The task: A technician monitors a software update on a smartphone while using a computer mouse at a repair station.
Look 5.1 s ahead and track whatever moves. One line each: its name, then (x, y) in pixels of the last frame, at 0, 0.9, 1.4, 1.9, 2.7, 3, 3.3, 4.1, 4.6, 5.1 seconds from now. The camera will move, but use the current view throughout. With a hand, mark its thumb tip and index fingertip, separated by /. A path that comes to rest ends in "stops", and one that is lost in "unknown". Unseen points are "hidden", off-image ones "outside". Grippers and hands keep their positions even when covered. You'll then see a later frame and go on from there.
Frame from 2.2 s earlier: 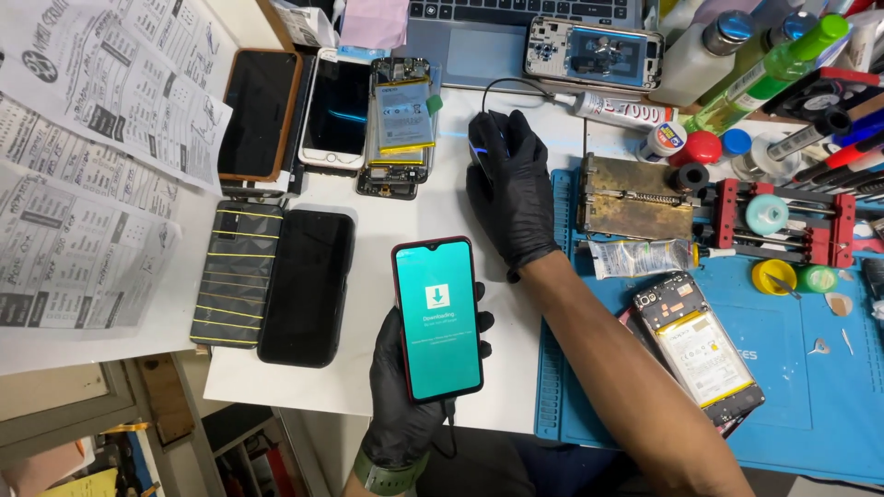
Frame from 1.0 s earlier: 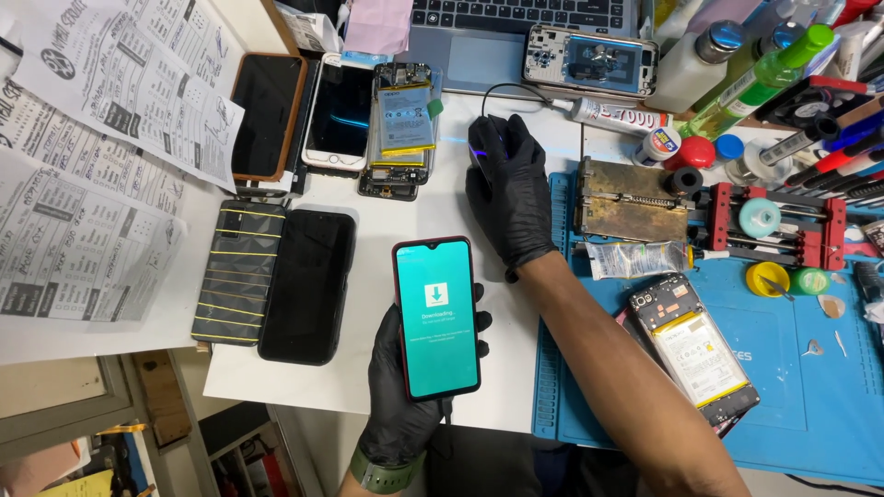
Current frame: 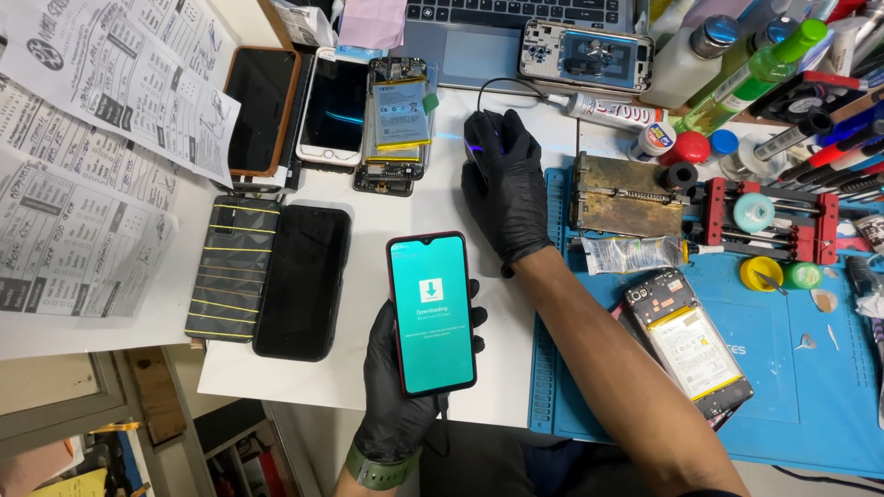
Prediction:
red smartphone with teal screen: (432, 313) (432, 315) (436, 313) (438, 312) (435, 319) (451, 324) (453, 324) (432, 322) (429, 313) (428, 313)
left hand: (391, 301)/(450, 274) (392, 304)/(446, 270) (393, 302)/(450, 272) (393, 303)/(451, 273) (381, 317)/(453, 282) (391, 325)/(461, 295) (395, 326)/(463, 298) (384, 315)/(449, 288) (386, 305)/(446, 279) (384, 306)/(446, 278)

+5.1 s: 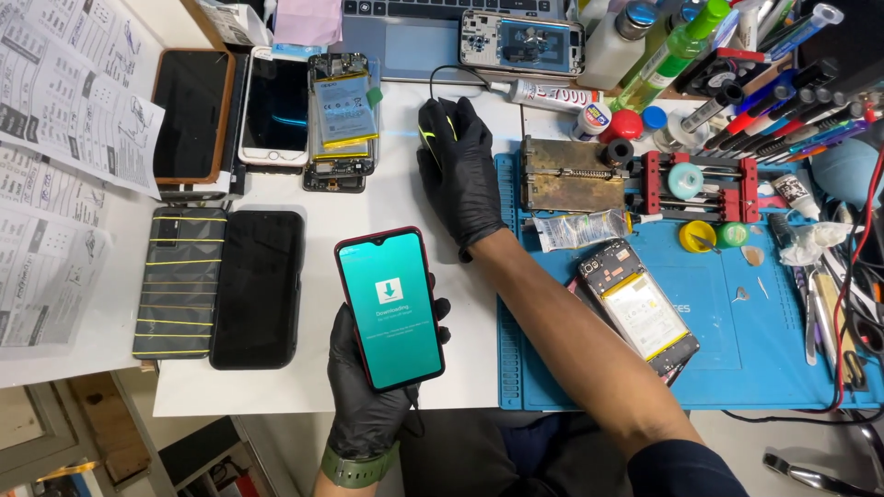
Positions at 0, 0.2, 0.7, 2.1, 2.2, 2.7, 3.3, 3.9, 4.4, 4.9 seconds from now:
right hand: (430, 152)/(429, 103) (424, 154)/(425, 105) (430, 162)/(422, 113) (434, 162)/(434, 115) (432, 162)/(434, 117) (433, 162)/(433, 117) (433, 162)/(435, 115) (431, 162)/(428, 124) stops

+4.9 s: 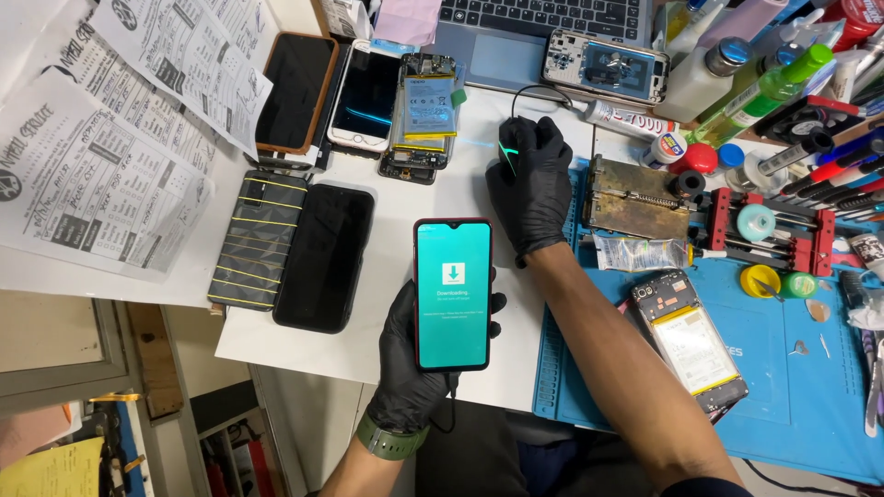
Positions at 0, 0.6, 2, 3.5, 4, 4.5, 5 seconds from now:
red smartphone with teal screen: (453, 294) (452, 293) (452, 294) (467, 304) (468, 304) (466, 304) (461, 301)
left hand: (414, 277)/(471, 258) (413, 280)/(470, 260) (412, 277)/(471, 260) (414, 301)/(475, 280) stops

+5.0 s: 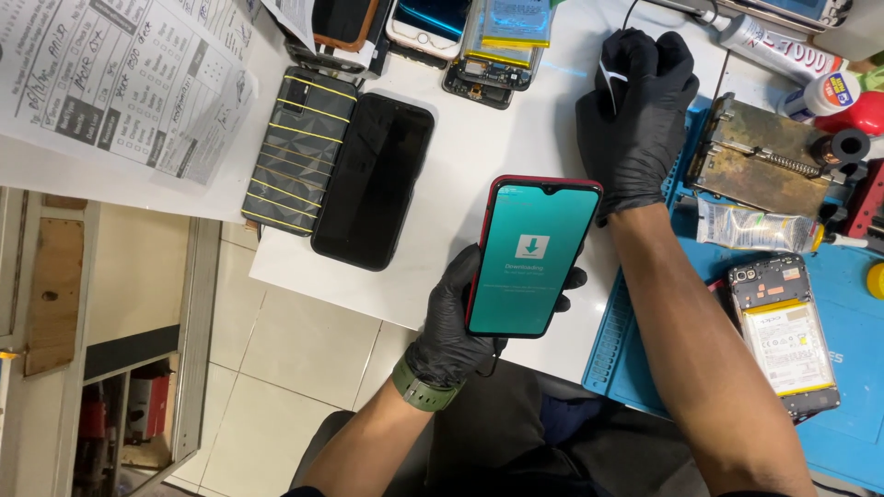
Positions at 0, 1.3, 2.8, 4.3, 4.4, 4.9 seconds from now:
red smartphone with teal screen: (530, 258) (526, 262) (519, 248) (485, 272) (488, 262) (495, 242)
black wired mouse with LED stripe: (626, 73) (630, 77) (606, 65) (634, 66) stops
left hand: (474, 246)/(550, 227) (473, 246)/(547, 230) (479, 231)/(511, 233) (422, 266)/(505, 216) (430, 251)/(509, 207) (452, 224)/(521, 196)
right hand: (602, 102)/(611, 52) (602, 100)/(632, 39) (595, 113)/(608, 62) (608, 93)/(633, 32) (603, 84)/(630, 20) (611, 80)/(634, 18)

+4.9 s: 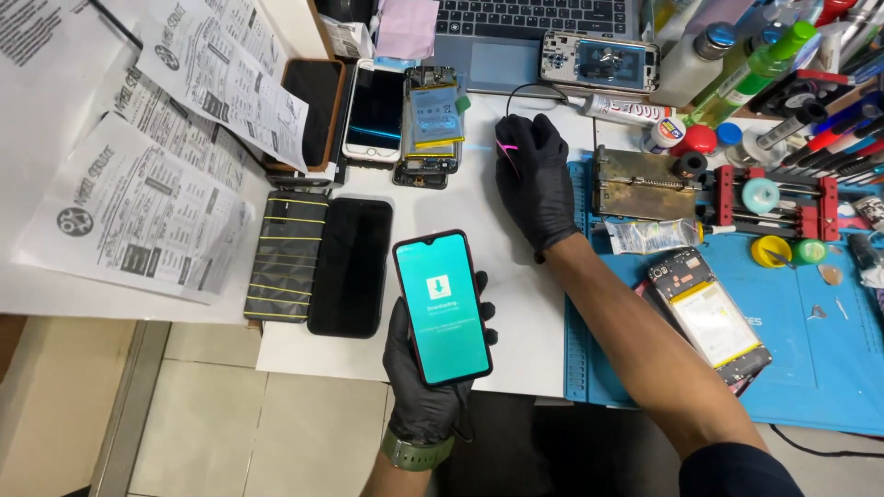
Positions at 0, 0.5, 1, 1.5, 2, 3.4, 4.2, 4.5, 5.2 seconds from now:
red smartphone with teal screen: (442, 308) (447, 306) (449, 306) (445, 303) (439, 309) (450, 304) (451, 301) (450, 304) (462, 280)
left hand: (403, 301)/(456, 266) (409, 298)/(464, 266) (411, 296)/(465, 266) (400, 273)/(465, 264) (402, 281)/(456, 274) (412, 285)/(478, 263) (409, 298)/(468, 264) (408, 292)/(464, 261) (422, 270)/(462, 268)
right hand: (508, 164)/(507, 122) (506, 166)/(506, 122) (507, 167)/(505, 122) (501, 168)/(499, 127) (502, 170)/(498, 128) (500, 161)/(499, 120) (498, 167)/(495, 127) (501, 167)/(503, 115) (444, 149)/(435, 141)

